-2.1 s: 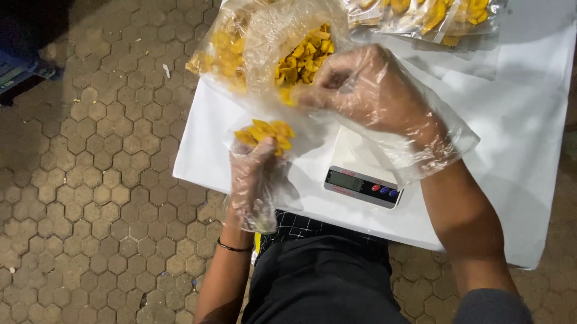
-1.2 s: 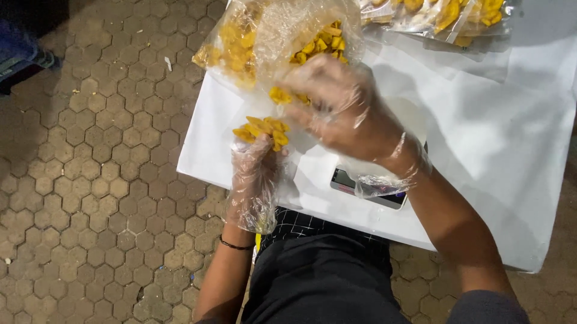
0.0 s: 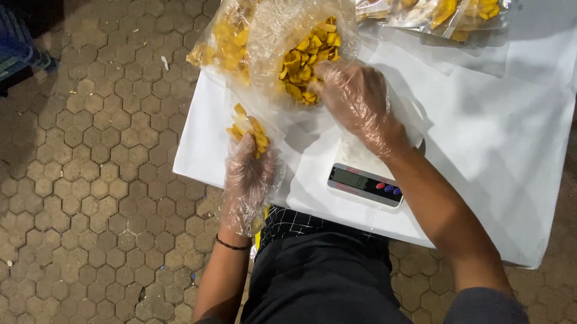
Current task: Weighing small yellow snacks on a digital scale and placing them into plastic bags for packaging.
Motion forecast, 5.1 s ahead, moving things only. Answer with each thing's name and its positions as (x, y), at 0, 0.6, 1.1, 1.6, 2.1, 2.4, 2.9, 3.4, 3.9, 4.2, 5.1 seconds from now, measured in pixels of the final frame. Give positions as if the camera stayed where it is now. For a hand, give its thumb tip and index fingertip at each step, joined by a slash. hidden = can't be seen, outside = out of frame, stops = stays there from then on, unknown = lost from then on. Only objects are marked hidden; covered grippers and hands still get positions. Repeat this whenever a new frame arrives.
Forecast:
small clear bag of yellow chips: (249, 131) (251, 128) (252, 129) (253, 126) (252, 127) (264, 126) (271, 126) (271, 125) (272, 127) (281, 130) (405, 133)
yellow banana chip: hidden hidden hidden hidden hidden (326, 68) (310, 95) (312, 101) (302, 120) (306, 121) hidden
left hand: (252, 138)/(254, 126) (254, 136)/(254, 122) (255, 135)/(257, 122) (256, 135)/(257, 123) (257, 135)/(258, 120) (271, 142)/(267, 117) (276, 133)/(273, 111) (273, 129)/(272, 120) (276, 131)/(275, 118) (295, 177)/(283, 121) (397, 254)/(383, 225)
right hand: (321, 78)/(325, 84) (304, 66)/(308, 67) (298, 50)/(309, 55) (304, 54)/(301, 53) (286, 60)/(291, 65) (327, 73)/(324, 59) (314, 98)/(314, 82) (317, 104)/(316, 75) (316, 126)/(307, 106) (317, 119)/(314, 110) (498, 201)/(484, 173)

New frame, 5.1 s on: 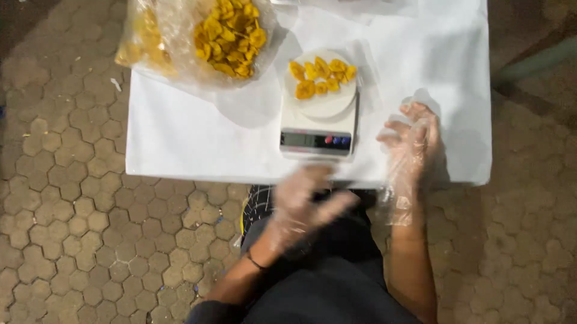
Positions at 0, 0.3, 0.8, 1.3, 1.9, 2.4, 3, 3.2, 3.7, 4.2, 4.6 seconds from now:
small clear bag of yellow chips: (323, 76) (323, 76) (323, 76) (288, 72) (268, 107) (267, 106) (257, 97) (259, 100) (254, 99) (257, 102) (226, 90)
yellow banana chip: hidden hidden hidden hidden hidden hidden hidden hidden (281, 19) (280, 54) hidden
left hand: (347, 194)/(328, 171) (382, 205)/(380, 206) (338, 161)/(328, 157) (273, 109)/(240, 78) (268, 125)/(271, 122) (268, 126)/(271, 123) (256, 117)/(266, 108) (256, 117)/(268, 106) (254, 117)/(250, 126) (256, 116)/(264, 111) (233, 103)/(234, 100)
right hand: (425, 125)/(414, 106) (428, 117)/(418, 91) (396, 72)/(387, 72) (342, 66)/(339, 69) (257, 16)/(263, 25) (258, 16)/(260, 7) (250, 10)/outside (243, 6)/(246, 7) outside/(297, 2) (279, 44)/(288, 39) (297, 21)/(292, 41)

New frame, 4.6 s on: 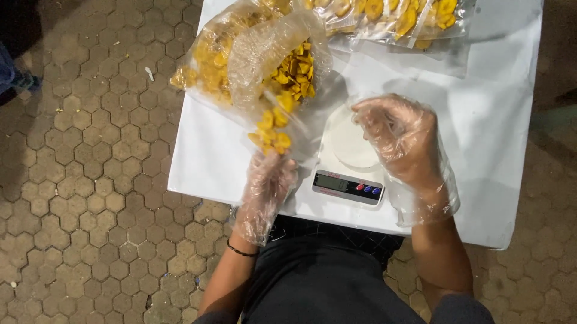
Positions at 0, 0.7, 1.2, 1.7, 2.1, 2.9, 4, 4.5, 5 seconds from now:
small clear bag of yellow chips: (273, 129) (304, 144) (307, 141) (360, 130) (360, 130) (360, 130) (329, 147) (338, 166) (334, 161)
left hand: (280, 145)/(279, 139) (300, 163)/(300, 151) (308, 159)/(308, 150) (298, 146)/(297, 146) (312, 146)/(313, 149) (320, 146)/(319, 148) (315, 150)/(308, 150) (321, 169)/(310, 167) (313, 161)/(304, 165)
right hand: (362, 109)/(351, 116) (347, 145)/(349, 129) (358, 138)/(358, 128) (420, 140)/(424, 129) (414, 137)/(410, 137) (416, 136)/(411, 138) (402, 146)/(383, 140) (318, 143)/(304, 101) (352, 37)/(356, 38)

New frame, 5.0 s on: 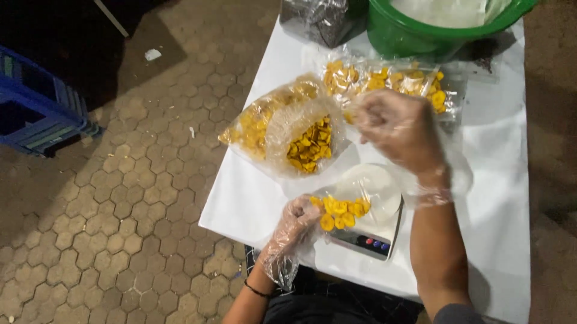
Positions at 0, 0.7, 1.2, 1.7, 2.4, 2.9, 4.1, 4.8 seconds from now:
small clear bag of yellow chips: (343, 210) (325, 184) (328, 175) (332, 178) (300, 177) (298, 188) (317, 191) (320, 194)
small yellow chip piece: (348, 117) (457, 111) (376, 139) (368, 145) (429, 161) hidden (340, 167) hidden
left hand: (324, 207)/(316, 211) (313, 191)/(316, 188) (314, 182)/(316, 179) (315, 184)/(317, 188) (295, 186)/(304, 172) (290, 194)/(293, 191) (305, 188)/(310, 185) (307, 190)/(313, 186)
right hand: (355, 113)/(358, 114) (465, 117)/(466, 109) (377, 137)/(388, 132) (370, 144)/(379, 138) (458, 148)/(461, 137) (396, 158)/(398, 153) (348, 168)/(350, 168) (346, 189)/(342, 175)

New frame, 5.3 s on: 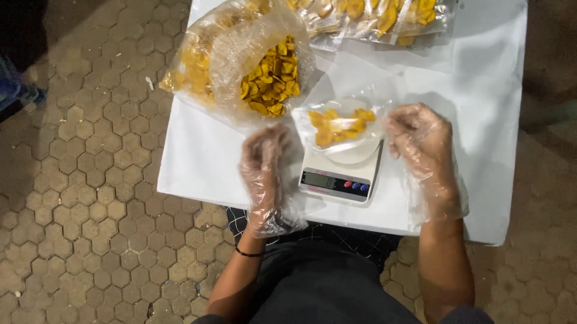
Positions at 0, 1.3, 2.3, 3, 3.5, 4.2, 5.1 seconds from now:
small clear bag of yellow chips: (341, 124) (341, 124) (341, 124) (338, 213) (337, 229) (335, 224) (345, 139)
left hand: (273, 141)/(267, 128) (311, 137)/(308, 138) (302, 134)/(302, 132) (333, 203)/(340, 208) (340, 215)/(346, 213) (330, 201)/(344, 211) (416, 256)/(403, 257)
right hand: (381, 124)/(388, 114) (396, 136)/(393, 135) (405, 128)/(399, 133) (365, 208)/(360, 206) (351, 215)/(349, 213) (349, 210)/(347, 203) (498, 166)/(490, 82)

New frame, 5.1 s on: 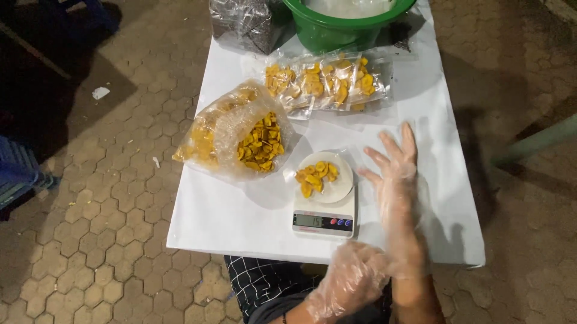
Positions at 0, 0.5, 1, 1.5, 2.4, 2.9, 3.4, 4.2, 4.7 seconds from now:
left hand: (391, 266)/(385, 273) (399, 258)/(379, 236) (382, 188)/(385, 215) (369, 214)/(387, 201) (284, 99)/(279, 78) (340, 170)/(320, 139) (279, 184)/(275, 208) (302, 187)/(302, 183) (299, 182)/(300, 179)
right hand: (403, 171)/(406, 126) (402, 98)/(431, 75) (317, 99)/(366, 50) (338, 108)/(350, 80) (275, 218)/(291, 183) (278, 256)/(276, 254) (390, 197)/(392, 187) (364, 168)/(366, 165) (364, 172)/(363, 165)

